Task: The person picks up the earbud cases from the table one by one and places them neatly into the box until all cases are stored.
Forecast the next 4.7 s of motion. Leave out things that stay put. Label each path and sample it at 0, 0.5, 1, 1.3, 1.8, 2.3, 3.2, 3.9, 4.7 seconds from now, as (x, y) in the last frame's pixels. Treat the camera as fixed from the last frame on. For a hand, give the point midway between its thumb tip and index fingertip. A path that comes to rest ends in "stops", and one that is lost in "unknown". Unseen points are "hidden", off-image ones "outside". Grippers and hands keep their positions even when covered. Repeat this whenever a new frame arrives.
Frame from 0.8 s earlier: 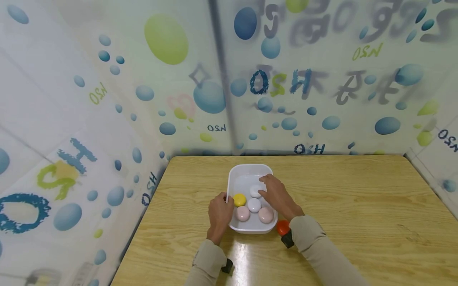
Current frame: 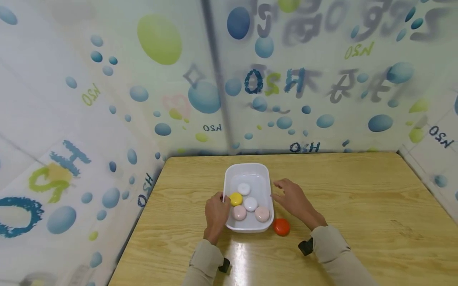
red round earbud case: (281, 226) (281, 226) (281, 226) (282, 227) (282, 227) (282, 227) (282, 204) (273, 191) (261, 188)
right hand: (269, 190) (271, 205) (273, 223) (273, 228) (273, 230) (274, 230) (274, 206) (266, 193) (255, 190)

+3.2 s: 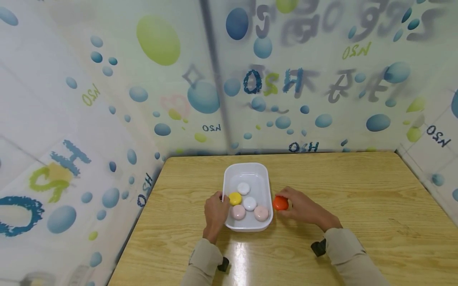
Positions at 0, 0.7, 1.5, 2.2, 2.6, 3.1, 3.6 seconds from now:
red round earbud case: (281, 203) (272, 190) (260, 188) (256, 188) (255, 187) (254, 186) (257, 193)
right hand: (273, 205) (265, 192) (254, 189) (250, 190) (249, 189) stops

